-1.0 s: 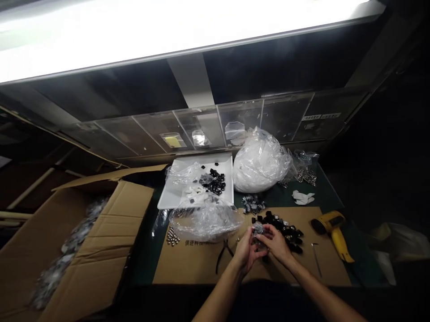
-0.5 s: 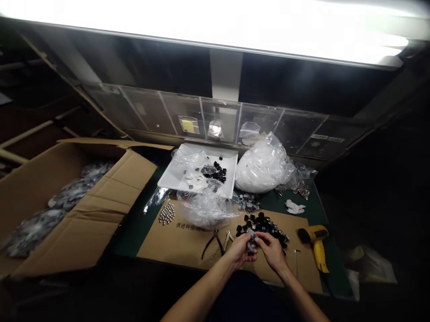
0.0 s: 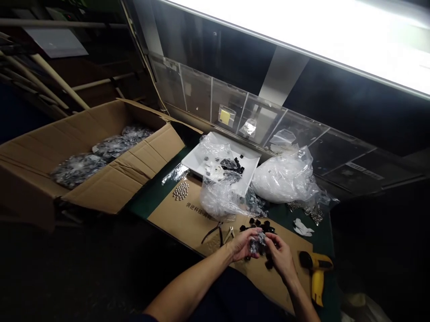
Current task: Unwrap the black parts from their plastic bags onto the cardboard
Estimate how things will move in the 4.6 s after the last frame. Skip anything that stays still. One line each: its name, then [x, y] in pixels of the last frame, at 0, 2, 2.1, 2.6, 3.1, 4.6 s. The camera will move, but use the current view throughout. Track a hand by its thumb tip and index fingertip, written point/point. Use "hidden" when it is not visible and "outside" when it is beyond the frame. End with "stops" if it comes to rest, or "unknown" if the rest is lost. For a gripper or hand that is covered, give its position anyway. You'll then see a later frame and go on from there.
black parts in small plastic bags: [258, 241] hidden hidden hidden [257, 237] [250, 236]

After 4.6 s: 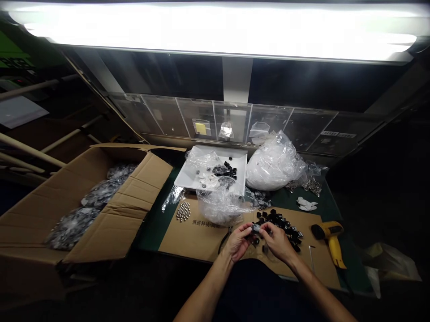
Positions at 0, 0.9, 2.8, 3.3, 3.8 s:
right hand: [260, 229]/[260, 233] [274, 222]/[273, 223] [269, 211]/[265, 211] unknown

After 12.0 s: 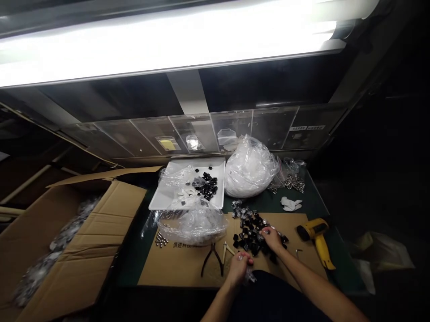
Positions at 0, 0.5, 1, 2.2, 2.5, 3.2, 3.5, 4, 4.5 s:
bunch of empty clear plastic bags: [249, 272] [251, 270] [249, 266] [250, 255] [249, 257] [253, 270] [254, 265] stops
black parts in small plastic bags: [265, 232] [267, 246] [256, 249] [260, 247] [259, 248] [266, 244] [257, 245] [257, 247] [261, 246]
left hand: [250, 254]/[249, 257] [255, 248]/[254, 246] [253, 250]/[253, 247] [255, 255]/[258, 255] [254, 254]/[254, 255] [255, 250]/[250, 244] [254, 246]/[253, 245] [253, 249]/[251, 250] [254, 250]/[251, 252]
right hand: [261, 231]/[262, 232] [265, 239]/[264, 236] [260, 240]/[256, 242] [260, 238]/[255, 240] [262, 241]/[260, 244] [263, 233]/[263, 238] [256, 239]/[258, 245] [261, 237]/[260, 243] [266, 234]/[265, 240]

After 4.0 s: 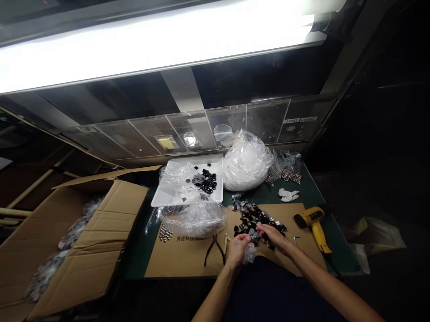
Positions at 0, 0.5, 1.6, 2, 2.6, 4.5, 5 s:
bunch of empty clear plastic bags: [249, 253] [250, 252] [257, 252] [250, 262] [241, 264] [252, 252] [245, 269]
black parts in small plastic bags: [255, 234] [259, 234] [264, 242] hidden hidden hidden hidden
black part in small plastic bag: hidden hidden hidden hidden [247, 209] [251, 235] hidden
left hand: [251, 236]/[249, 238] [251, 237]/[250, 240] [254, 239]/[255, 241] [255, 250]/[248, 249] [241, 241]/[243, 254] [247, 237]/[249, 239] [243, 251]/[237, 260]
right hand: [258, 225]/[258, 231] [264, 223]/[263, 228] [260, 228]/[256, 232] [257, 223]/[259, 222] [250, 210]/[249, 209] [251, 224]/[249, 229] [241, 213]/[243, 212]

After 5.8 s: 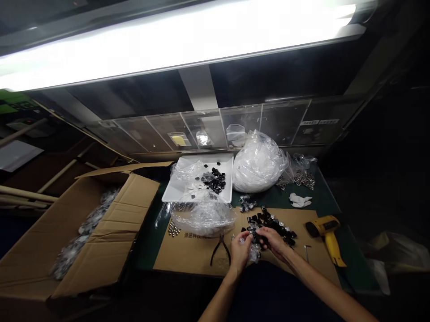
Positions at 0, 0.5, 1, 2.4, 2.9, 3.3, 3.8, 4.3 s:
bunch of empty clear plastic bags: [253, 252] [255, 255] [257, 254] [245, 270] [248, 254] [256, 259] [255, 259] [251, 264]
black part in small plastic bag: [255, 233] [256, 237] [265, 240] hidden hidden hidden hidden hidden
black part in small plastic bag: hidden hidden hidden [255, 206] [261, 230] [258, 241] [259, 242] [263, 243]
left hand: [251, 235]/[250, 233] [253, 241]/[254, 241] [257, 239]/[256, 241] [256, 270]/[253, 264] [249, 236]/[248, 233] [255, 242]/[254, 242] [253, 243]/[250, 240] [258, 246]/[256, 249]
right hand: [258, 231]/[259, 234] [258, 236]/[259, 238] [267, 235]/[267, 235] [257, 205]/[256, 208] [261, 226]/[258, 228] [262, 240]/[261, 242] [266, 239]/[265, 242] [268, 236]/[268, 240]

